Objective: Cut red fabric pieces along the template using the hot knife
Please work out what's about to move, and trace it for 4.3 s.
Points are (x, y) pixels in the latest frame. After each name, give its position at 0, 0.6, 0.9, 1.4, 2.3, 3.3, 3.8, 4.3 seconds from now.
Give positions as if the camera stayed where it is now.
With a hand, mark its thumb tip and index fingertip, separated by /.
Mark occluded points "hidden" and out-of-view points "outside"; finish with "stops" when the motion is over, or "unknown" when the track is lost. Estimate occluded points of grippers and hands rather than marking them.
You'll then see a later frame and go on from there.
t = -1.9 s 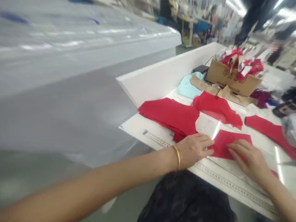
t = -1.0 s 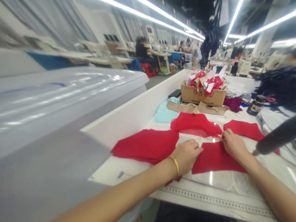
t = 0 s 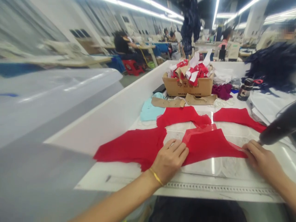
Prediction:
black hot knife: (280, 125) (280, 125) (280, 125) (255, 108) (290, 122) (293, 125) (277, 116) (248, 103)
sheer red mesh piece: (203, 139) (207, 143) (209, 145) (203, 145) stops
left hand: (184, 149)/(187, 152) (187, 158)/(188, 162) (187, 158)/(189, 164) (221, 184)/(222, 164) (253, 195)/(251, 166) (254, 192)/(252, 164) (232, 173)/(229, 147) (233, 174)/(226, 147)
right hand: (245, 148)/(244, 151) (250, 154)/(249, 156) (252, 153)/(250, 155) (243, 132)/(262, 107) (260, 125)/(269, 120) (261, 127)/(269, 125) (249, 118)/(257, 113) (227, 105)/(233, 102)

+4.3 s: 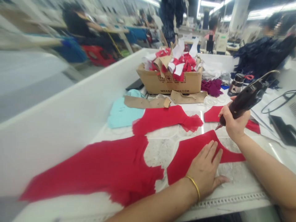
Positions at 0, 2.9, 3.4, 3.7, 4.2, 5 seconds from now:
black hot knife: (243, 102) hidden (162, 125) (158, 126) (145, 140) (114, 164)
left hand: (230, 182)/(220, 150) (228, 191)/(215, 164) (220, 191)/(207, 158) (221, 193)/(207, 159) (221, 193)/(207, 159) (220, 190)/(207, 160)
right hand: (222, 106)/(229, 102) (151, 169)/(169, 149) (176, 117)/(184, 110) (174, 119)/(181, 112) (170, 129)/(179, 122) (165, 139)/(172, 129)

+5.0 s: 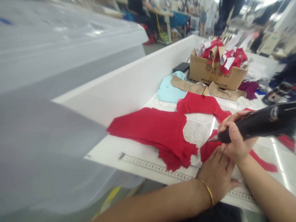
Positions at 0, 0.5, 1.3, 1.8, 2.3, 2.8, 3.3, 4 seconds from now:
black hot knife: (259, 123) (273, 109) (288, 112) outside outside (286, 152) (288, 156) (295, 157)
left hand: (241, 186)/(233, 155) (240, 181)/(231, 151) (242, 180)/(232, 151) (239, 177)/(232, 151) (228, 166)/(229, 147) (199, 165)/(218, 149) stops
right hand: (230, 122)/(239, 115) (249, 108)/(258, 104) (261, 109)/(270, 106) (268, 109)/(276, 108) (275, 113)/(285, 111) (249, 145)/(260, 136) (256, 146)/(268, 137) (266, 146)/(278, 138)

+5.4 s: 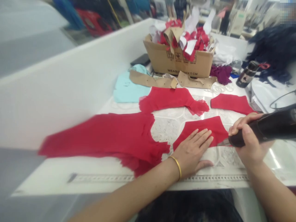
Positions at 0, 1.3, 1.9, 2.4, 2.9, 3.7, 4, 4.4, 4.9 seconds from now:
black hot knife: (268, 126) outside outside (271, 132) hidden hidden hidden outside outside
red fabric piece: (203, 129) (203, 129) (202, 133) (208, 135) (185, 131) (124, 137) (114, 134) stops
sheer red mesh piece: (203, 129) (203, 129) (202, 133) (208, 135) (187, 130) (131, 134) (124, 134) hidden hidden
left hand: (214, 164)/(213, 139) (226, 160)/(225, 136) (189, 135)/(189, 128) (183, 139)/(181, 142) (158, 116)/(159, 116) (100, 136)/(103, 126) (111, 140)/(113, 126) (159, 126)/(166, 118) (210, 111)/(214, 109)
right hand: (241, 124)/(249, 118) (273, 125)/(286, 118) (279, 125)/(290, 118) (251, 139)/(255, 131) (215, 138)/(221, 138) (178, 138)/(185, 137) (215, 119)/(216, 120) (236, 113)/(235, 108) (236, 112)/(235, 113)

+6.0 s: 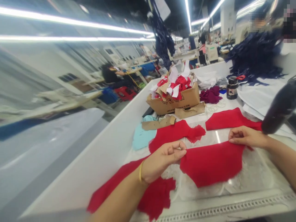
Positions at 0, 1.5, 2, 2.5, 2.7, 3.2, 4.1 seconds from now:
red fabric piece: (214, 163) (209, 164) (211, 163) (219, 167) (214, 167) stops
left hand: (189, 150)/(183, 156) (232, 174)/(235, 178) (227, 170)/(232, 167) (207, 153)/(211, 152) (196, 144)/(199, 144) (200, 132)/(202, 135) (197, 133)/(198, 136)
right hand: (227, 141)/(231, 142) (232, 136)/(231, 134) (232, 136)/(231, 135) (234, 132)/(233, 134) (233, 133)/(233, 135) (230, 134)/(231, 136) (201, 132)/(203, 134)

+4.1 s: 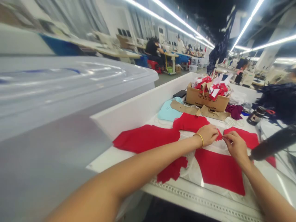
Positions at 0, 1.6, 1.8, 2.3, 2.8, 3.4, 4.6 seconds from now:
black hot knife: (274, 144) (274, 144) (274, 144) (274, 144) (274, 144) (274, 144) outside
sheer red mesh piece: (192, 123) (189, 123) (201, 126) (219, 180) (220, 176) (219, 171) (210, 164)
left hand: (217, 135)/(216, 138) (214, 132)/(212, 132) (205, 136)/(205, 133) (202, 188)/(202, 186) (206, 163)/(201, 162) (207, 155)/(202, 156) (256, 190)/(251, 166)
right hand: (223, 136)/(221, 138) (217, 136)/(213, 130) (224, 138)/(221, 138) (273, 177)/(272, 173) (252, 164)/(251, 166) (252, 159)/(252, 160) (270, 138)/(281, 137)

